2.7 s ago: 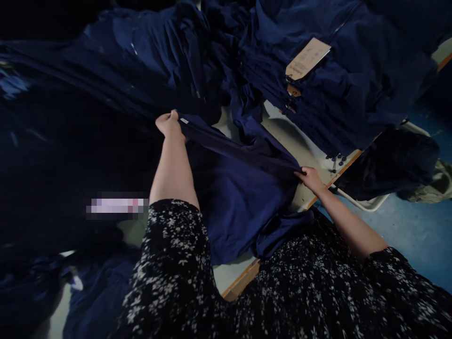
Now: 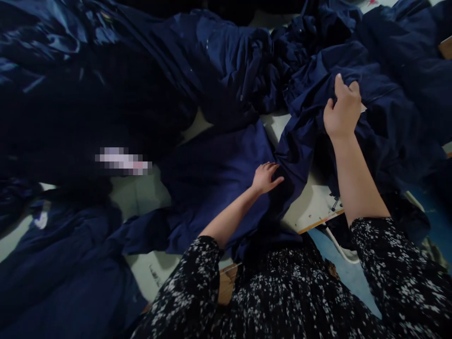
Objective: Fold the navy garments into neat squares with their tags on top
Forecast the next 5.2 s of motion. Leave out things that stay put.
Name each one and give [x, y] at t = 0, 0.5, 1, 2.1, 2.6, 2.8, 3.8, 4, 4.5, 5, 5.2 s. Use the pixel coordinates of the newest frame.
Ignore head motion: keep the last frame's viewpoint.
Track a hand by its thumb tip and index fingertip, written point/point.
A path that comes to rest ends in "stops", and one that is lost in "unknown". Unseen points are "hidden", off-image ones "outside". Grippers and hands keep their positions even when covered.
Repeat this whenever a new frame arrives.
navy hooded jacket with tag: [233, 184] [222, 206] [226, 193] [237, 184] [238, 187] [236, 194] [233, 191] [235, 193] [234, 194] [239, 190] [242, 188]
left hand: [279, 174]/[278, 164] [277, 212]/[281, 212] [266, 188]/[274, 182] unknown
right hand: [329, 94]/[334, 72] [260, 182]/[250, 166] [296, 187]/[300, 178] [301, 190]/[300, 190] [306, 187]/[302, 179] [297, 186]/[290, 184] [280, 153]/[274, 152] [284, 150]/[279, 152] [283, 170]/[278, 170] [271, 180]/[268, 167] [272, 179]/[269, 166]

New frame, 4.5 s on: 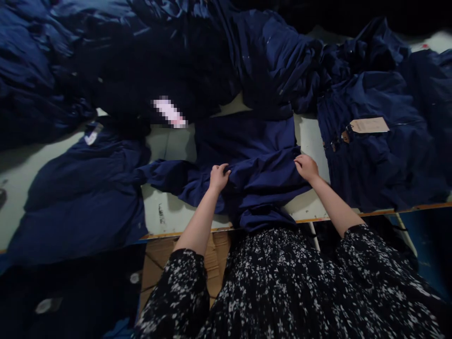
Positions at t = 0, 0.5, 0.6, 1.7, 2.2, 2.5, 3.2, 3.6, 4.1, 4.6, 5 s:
left hand: [227, 171]/[228, 166] [244, 179]/[238, 166] [242, 177]/[238, 166] [157, 171]/[158, 167] [238, 205]/[243, 203] [208, 204]/[210, 191] [188, 208]/[192, 204] [207, 171]/[215, 168] [204, 163]/[202, 166] [197, 175]/[198, 182] [195, 184]/[199, 189]
right hand: [296, 163]/[291, 163] [281, 170]/[282, 158] [282, 169]/[283, 158] [250, 187]/[248, 179] [292, 171]/[292, 170] [229, 166]/[231, 161] [284, 171]/[292, 166] [281, 160]/[286, 166] [281, 153]/[286, 160] [285, 153]/[290, 158] [284, 147]/[287, 151]

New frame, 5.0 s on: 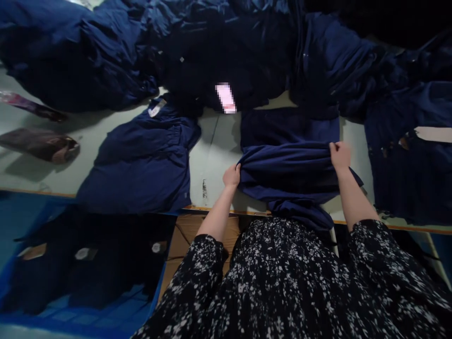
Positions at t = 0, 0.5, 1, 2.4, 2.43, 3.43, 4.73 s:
left hand: [239, 165]/[239, 172] [270, 165]/[266, 154] [272, 168]/[266, 155] [265, 207]/[274, 199] [264, 208]/[273, 200] [258, 164]/[261, 172] [268, 152]/[271, 151]
right hand: [331, 143]/[331, 148] [307, 166]/[306, 155] [308, 168]/[307, 158] [310, 207]/[302, 199] [312, 208]/[303, 200] unknown

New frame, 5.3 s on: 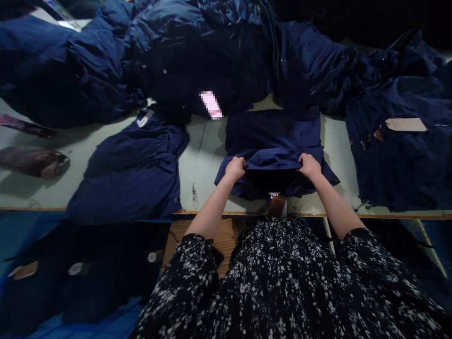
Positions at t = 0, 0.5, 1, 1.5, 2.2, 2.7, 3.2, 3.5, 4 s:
navy hooded jacket with tag: [274, 155] [274, 156] [274, 154] [274, 154] [277, 155] [280, 157] stops
left hand: [244, 170]/[247, 165] [251, 160]/[250, 164] [254, 154]/[252, 150] [268, 175]/[269, 162] [251, 188]/[255, 179] [248, 198]/[255, 190] [276, 208]/[279, 205] [274, 210]/[276, 210] [275, 202]/[277, 202]
right hand: [299, 167]/[298, 161] [292, 166]/[290, 156] [290, 148]/[289, 145] [279, 176]/[278, 165] [299, 185]/[292, 180] [315, 187]/[306, 180] [288, 206]/[287, 204] [297, 200]/[295, 199] [286, 209]/[287, 208]

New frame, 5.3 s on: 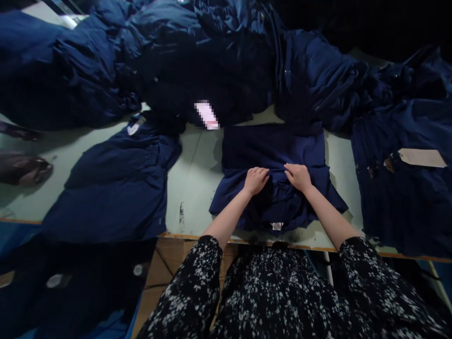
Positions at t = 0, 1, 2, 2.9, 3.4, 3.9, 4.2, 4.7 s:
navy hooded jacket with tag: [275, 179] [276, 183] [279, 194] [276, 196] [275, 195] [275, 193] [275, 193] [278, 195]
left hand: [268, 177]/[270, 170] [255, 132]/[253, 126] [241, 208]/[241, 212] [218, 188]/[217, 182] [220, 165]/[221, 175] unknown
right hand: [284, 172]/[281, 166] [294, 129]/[298, 126] [323, 209]/[318, 209] [337, 189]/[332, 182] unknown

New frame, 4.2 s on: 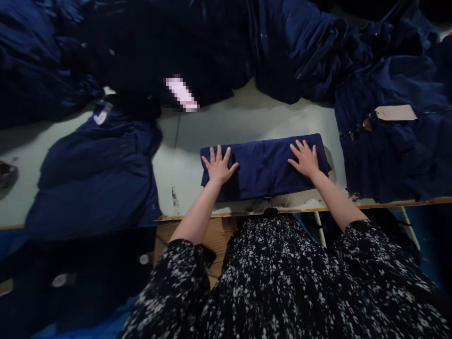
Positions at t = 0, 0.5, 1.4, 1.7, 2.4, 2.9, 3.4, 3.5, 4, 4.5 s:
navy hooded jacket with tag: [263, 169] [266, 170] [268, 168] [268, 164] [262, 180] [263, 178] [265, 177] [264, 177] stops
left hand: [233, 162]/[226, 150] [240, 173]/[235, 164] [233, 190]/[238, 188] [221, 184]/[229, 177] [218, 162]/[224, 159] [260, 182]/[264, 170] [200, 174]/[195, 173] [199, 174]/[197, 178] [198, 175]/[196, 173] [240, 171]/[234, 157]
right hand: [292, 159]/[293, 146] [286, 179]/[283, 167] [288, 185]/[282, 181] [294, 176]/[288, 172] [285, 153]/[280, 149] [277, 176]/[273, 165] [319, 158]/[326, 158] [319, 158]/[324, 161] [323, 152]/[324, 155] [287, 167]/[287, 154]

